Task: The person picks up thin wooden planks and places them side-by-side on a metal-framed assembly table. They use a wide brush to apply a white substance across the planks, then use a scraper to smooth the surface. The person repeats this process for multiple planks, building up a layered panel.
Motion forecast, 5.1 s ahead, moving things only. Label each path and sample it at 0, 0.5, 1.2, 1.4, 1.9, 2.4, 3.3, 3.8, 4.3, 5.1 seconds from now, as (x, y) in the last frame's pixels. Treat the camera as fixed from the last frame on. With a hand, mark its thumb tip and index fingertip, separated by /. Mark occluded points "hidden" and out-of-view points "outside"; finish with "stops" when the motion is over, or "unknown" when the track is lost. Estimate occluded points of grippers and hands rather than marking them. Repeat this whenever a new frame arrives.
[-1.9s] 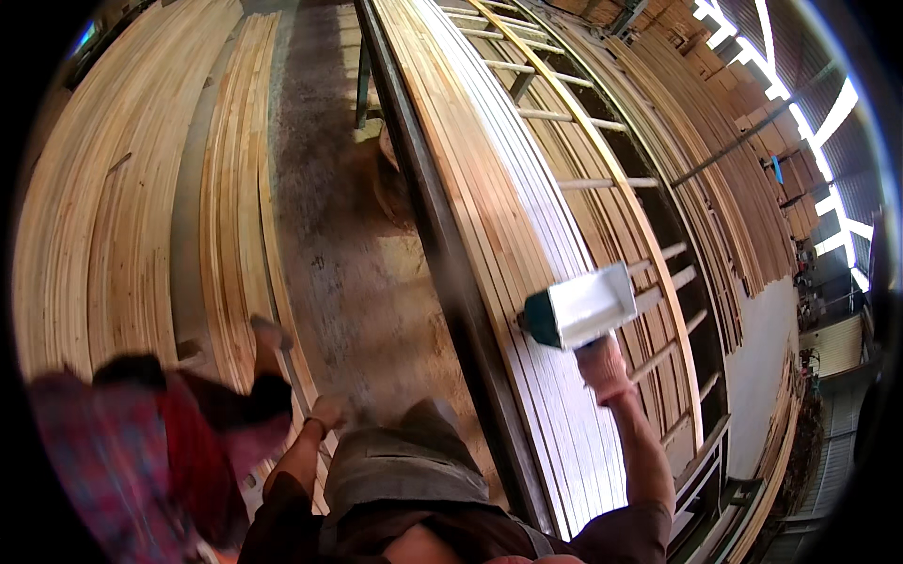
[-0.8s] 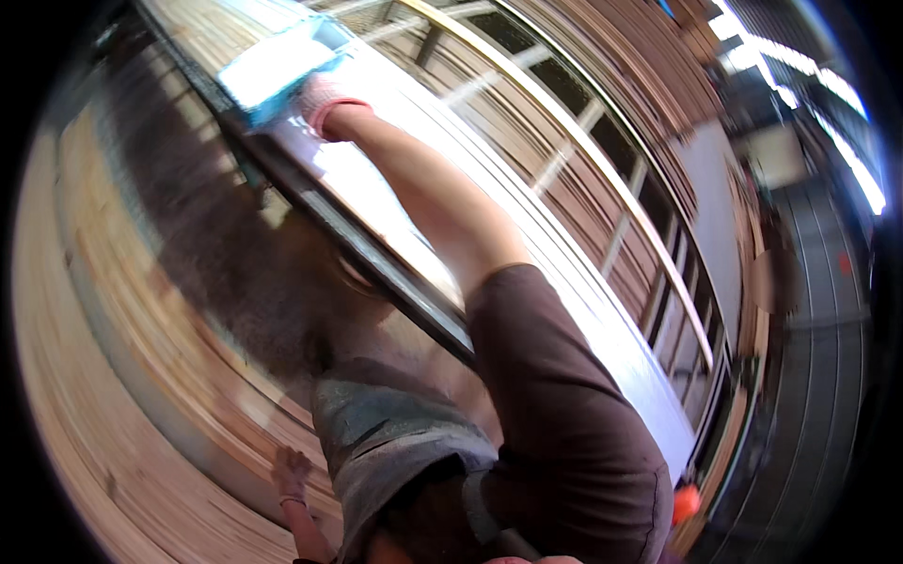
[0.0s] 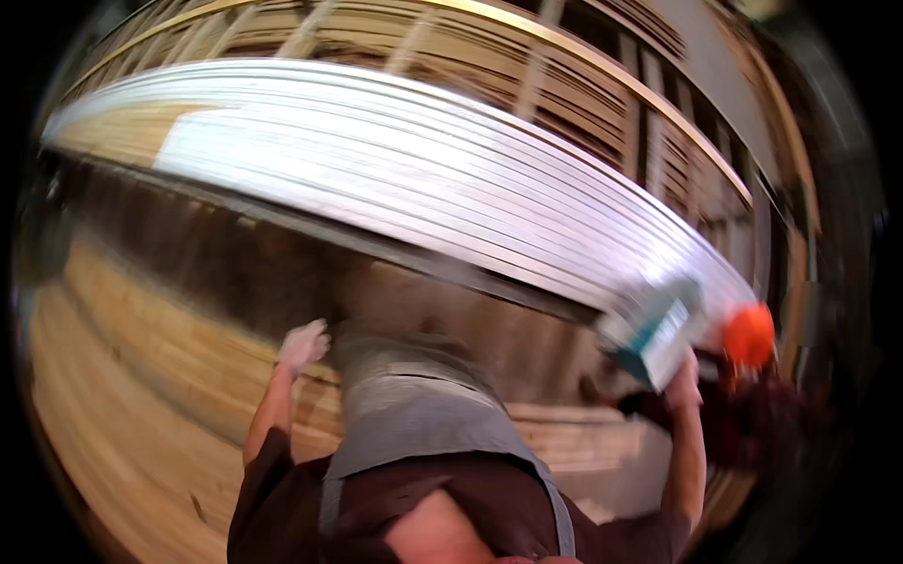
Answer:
teal box-shaped glue applicator: (653, 333) (670, 256) (204, 85) (147, 92) (77, 116) (61, 134) (280, 152) (320, 55) (168, 36) (89, 108)
left hand: (323, 325)/(319, 337) (284, 348)/(287, 365) (194, 363)/(194, 376) (156, 314)/(163, 320) (137, 308)/(135, 318) (101, 293)/(103, 300) (117, 264)/(123, 272) (102, 301)/(98, 311) (92, 288)/(99, 297) (73, 275)/(72, 280)
right hand: (643, 324)/(639, 317) (668, 286)/(677, 272) (215, 100)/(224, 91) (156, 100)/(162, 91) (83, 119)/(87, 113) (71, 151)/(74, 143) (259, 197)/(275, 195) (293, 97)/(311, 109) (163, 66)/(168, 62) (89, 113)/(92, 109)

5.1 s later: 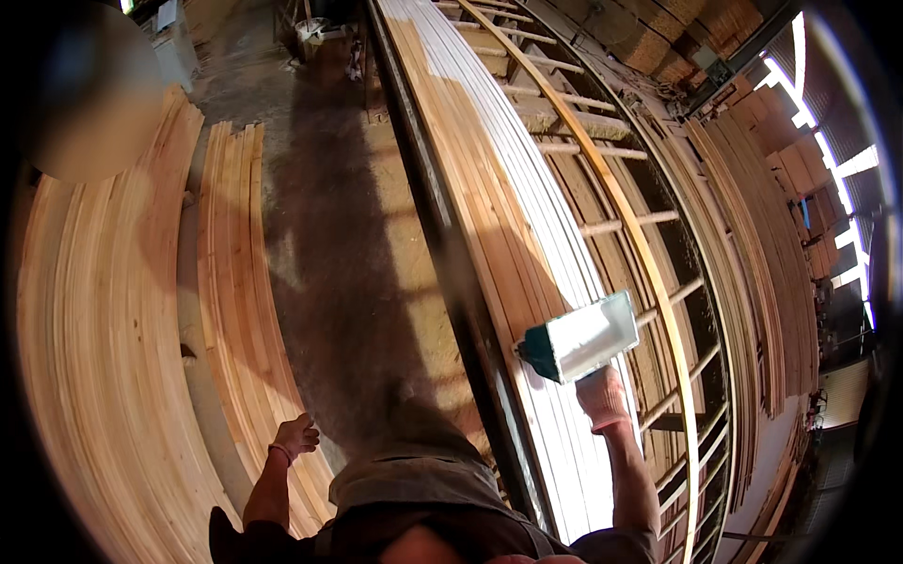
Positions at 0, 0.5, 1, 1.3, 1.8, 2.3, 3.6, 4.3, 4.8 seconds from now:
teal box-shaped glue applicator: (580, 338) (471, 82) (428, 35) (455, 117) (562, 435) (514, 134) (422, 5) (442, 11) outside
left hand: (309, 419)/(304, 429) (282, 312)/(279, 321) (259, 225)/(253, 232) (278, 214)/(265, 220) (322, 230)/(314, 246) (271, 194)/(268, 210) (262, 119)/(257, 122) (295, 65)/(293, 72) (266, 101)/(264, 116)
right hand: (581, 377)/(586, 371) (480, 116)/(488, 117) (425, 67)/(428, 73) (451, 182)/(455, 188) (549, 472)/(552, 474) (528, 207)/(534, 202) (437, 41)/(438, 41) (445, 52)/(449, 53) outside

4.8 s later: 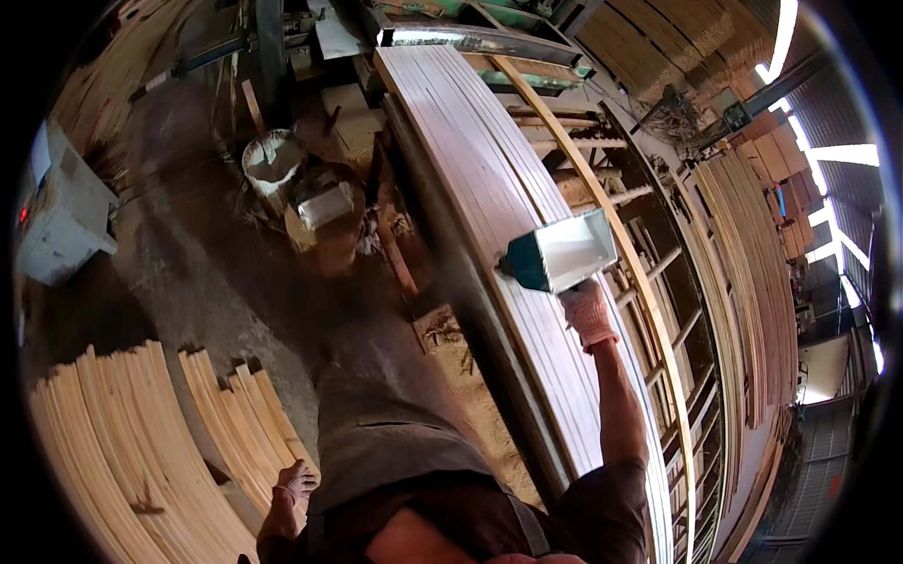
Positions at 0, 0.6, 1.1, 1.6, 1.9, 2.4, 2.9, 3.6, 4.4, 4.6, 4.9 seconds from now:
teal box-shaped glue applicator: (560, 252) (333, 179) (327, 201) (321, 198) (321, 198) (321, 198) hidden hidden hidden hidden hidden
long bare wooden plank: (638, 268) (638, 268) (638, 268) (638, 268) (638, 268) (661, 302) (654, 290) (679, 260) stops
bunch of glue-coated wooden planks: (594, 335) (594, 335) (594, 335) (594, 335) (594, 335) (594, 335) (594, 335) (555, 397) (621, 303) (618, 315) (627, 312)
left hand: (303, 457)/(311, 468) (241, 377)/(254, 387) (303, 465)/(322, 474) (234, 358)/(230, 373) (276, 306)/(268, 324) (345, 363)/(333, 376) (347, 339)/(338, 348) (368, 336)/(362, 347) (364, 334)/(366, 350) (371, 322)/(369, 337) (357, 337)/(358, 336)
right hand: (554, 284)/(560, 286) (353, 224)/(355, 221) (336, 233)/(347, 236) (370, 303)/(375, 307) (468, 327)/(464, 325) (637, 298)/(642, 299) (645, 287)/(651, 287) (595, 344)/(581, 355) (636, 306)/(623, 315) (638, 318)/(615, 323) (642, 310)/(624, 310)

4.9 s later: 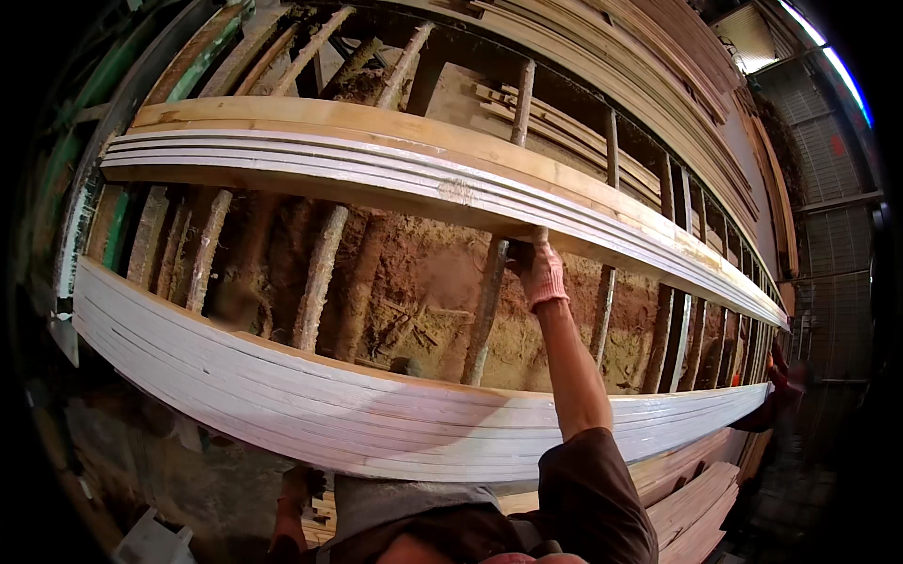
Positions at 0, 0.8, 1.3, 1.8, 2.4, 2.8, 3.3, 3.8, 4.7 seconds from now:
bunch of glue-coated wooden planks: (529, 206) (543, 127) (553, 160) (547, 203) (542, 243) (545, 197) (533, 119) (562, 118) (562, 118)
bunch of glue-coated wooden planks: (487, 412) (487, 412) (487, 412) (487, 412) (487, 412) (487, 412) (487, 412) (487, 412) (518, 244)
left hand: (316, 473)/(317, 467) (313, 487)/(320, 492) (303, 456)/(306, 474) (320, 460)/(320, 458) (325, 469)/(317, 459) (310, 454)/(311, 455) (302, 481)/(303, 484) (308, 461)/(314, 464) (302, 458)/(314, 467)
right hand: (543, 226)/(519, 232) (564, 143)/(549, 142) (562, 182)/(550, 181) (549, 217)/(535, 218) (544, 280)/(534, 283) (552, 234)/(544, 237) (560, 162)/(554, 162) (511, 363)/(521, 362) (564, 280)/(543, 283)

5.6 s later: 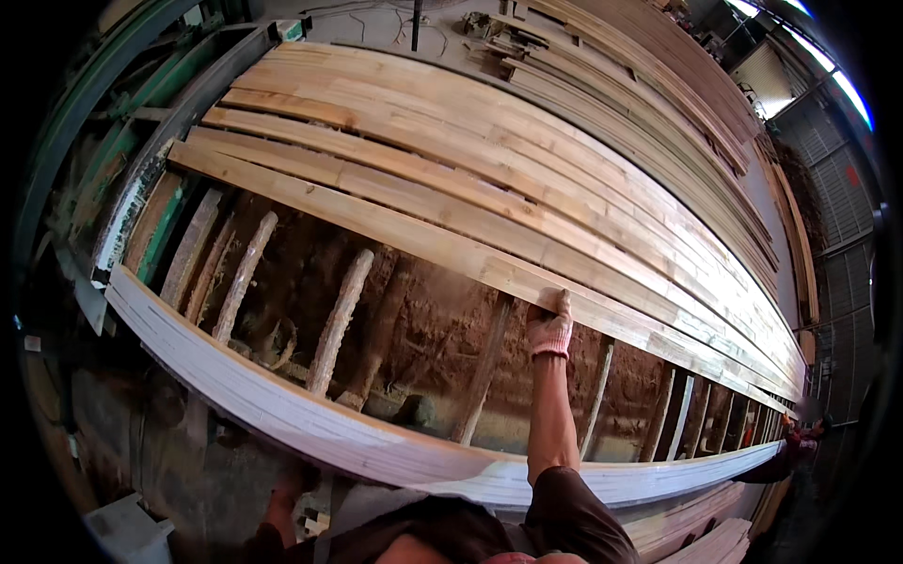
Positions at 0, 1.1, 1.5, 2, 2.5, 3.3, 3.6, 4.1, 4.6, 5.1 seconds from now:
bunch of glue-coated wooden planks: (550, 261) (544, 261) (532, 274) hidden hidden hidden hidden hidden hidden hidden
bunch of glue-coated wooden planks: (473, 475) (473, 475) (392, 456) (440, 385) (453, 345) (469, 325) (468, 371) (427, 441) (438, 326) (442, 359)
left hand: (318, 467)/(316, 468) (296, 466)/(306, 468) (340, 465)/(353, 467) (364, 389)/(372, 393) (342, 335)/(366, 338) (356, 295)/(378, 295) (356, 337)/(366, 335) (336, 409)/(348, 404) (378, 330)/(385, 330) (381, 357)/(397, 362)
right hand: (571, 290)/(562, 289) (575, 293)/(565, 298) (489, 443)/(487, 444) (552, 358)/(544, 359) (559, 424)/(538, 409) (571, 383)/(558, 354) (560, 416)/(546, 397) (541, 459)/(514, 449) (559, 389)/(547, 388) (552, 409)/(539, 411)

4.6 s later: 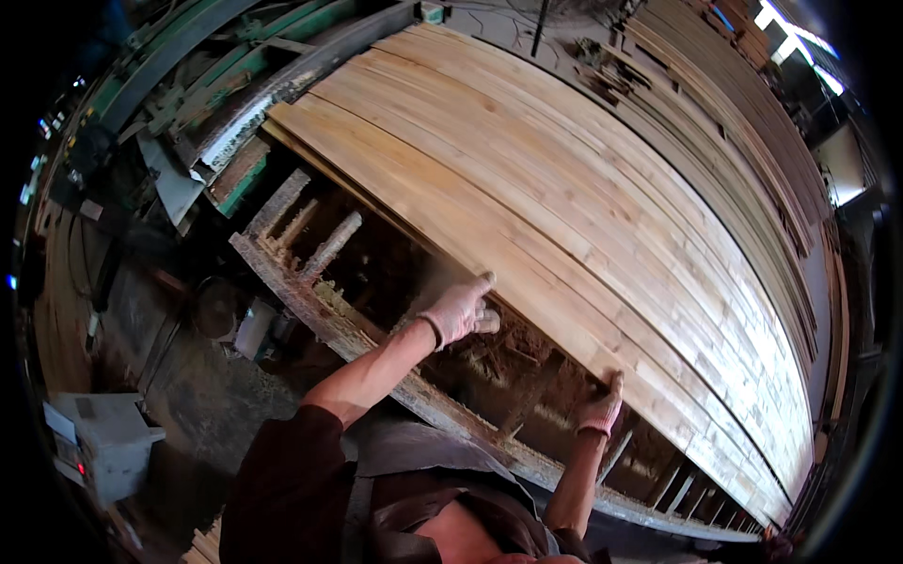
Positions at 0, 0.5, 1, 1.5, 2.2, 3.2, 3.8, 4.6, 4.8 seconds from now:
bunch of glue-coated wooden planks: (536, 289) (531, 321) (521, 321) (453, 301) hidden hidden hidden hidden hidden
small metal scraper: hidden hidden hidden hidden (270, 315) (327, 250) (608, 173) (637, 183) (637, 160)
left hand: (490, 275)/(485, 285) (482, 303)/(490, 314) (408, 369)/(435, 379) (233, 347)/(244, 352) (263, 328)/(262, 328) (354, 284)/(361, 280) (365, 332)/(362, 315) (359, 335)/(356, 320) (358, 336)/(357, 321)
right hand: (619, 376)/(608, 373) (608, 396)/(596, 396) (599, 402)/(580, 404) (423, 396)/(432, 374) (422, 408)/(438, 394) (352, 303)/(359, 270) (618, 180)/(620, 173) (649, 179)/(650, 179) (649, 162)/(650, 162)

